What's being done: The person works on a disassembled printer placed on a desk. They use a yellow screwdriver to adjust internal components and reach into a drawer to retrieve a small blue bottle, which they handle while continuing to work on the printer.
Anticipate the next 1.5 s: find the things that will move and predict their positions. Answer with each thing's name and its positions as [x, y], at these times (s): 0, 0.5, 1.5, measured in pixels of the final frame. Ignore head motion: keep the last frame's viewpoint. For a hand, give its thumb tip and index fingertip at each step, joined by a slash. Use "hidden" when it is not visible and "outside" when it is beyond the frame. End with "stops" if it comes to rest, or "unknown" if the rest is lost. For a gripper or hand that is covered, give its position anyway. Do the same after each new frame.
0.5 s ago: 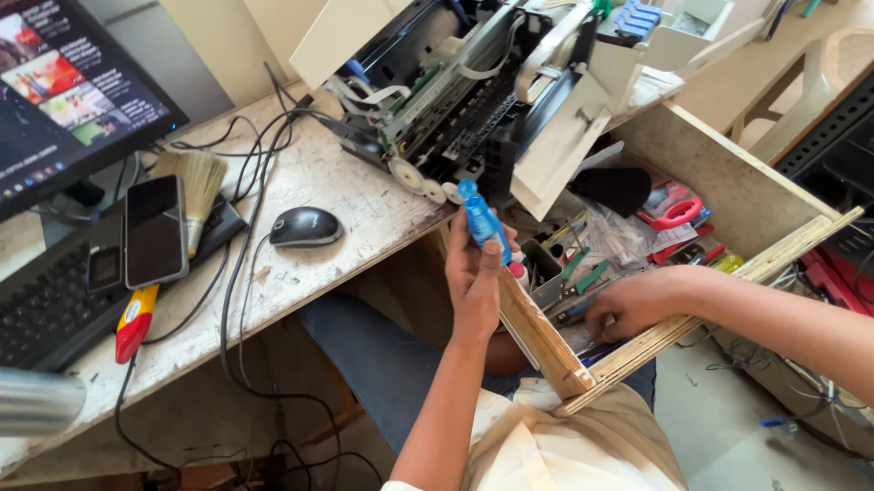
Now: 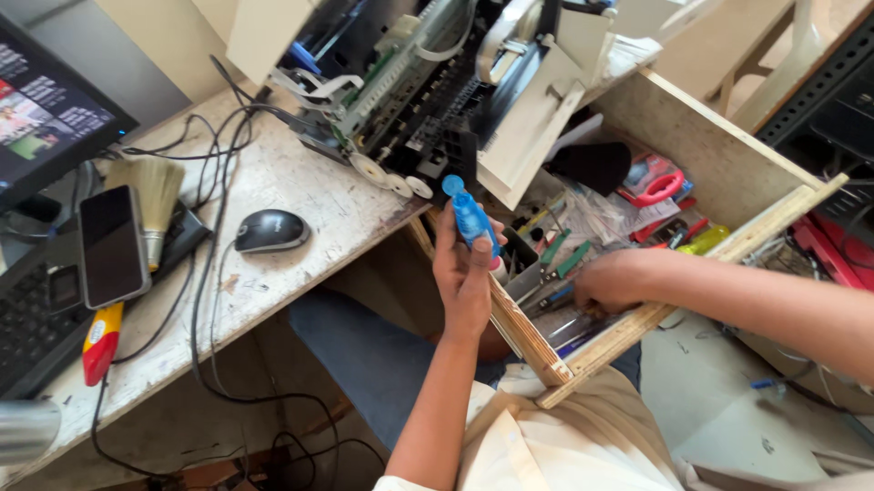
small blue bottle: [471, 220] [343, 172] [317, 166]
left hand: [485, 240]/[466, 197] [360, 199]/[333, 160] [334, 190]/[299, 162]
right hand: [607, 315]/[597, 313] [550, 217]/[538, 215] [565, 310]/[560, 305]

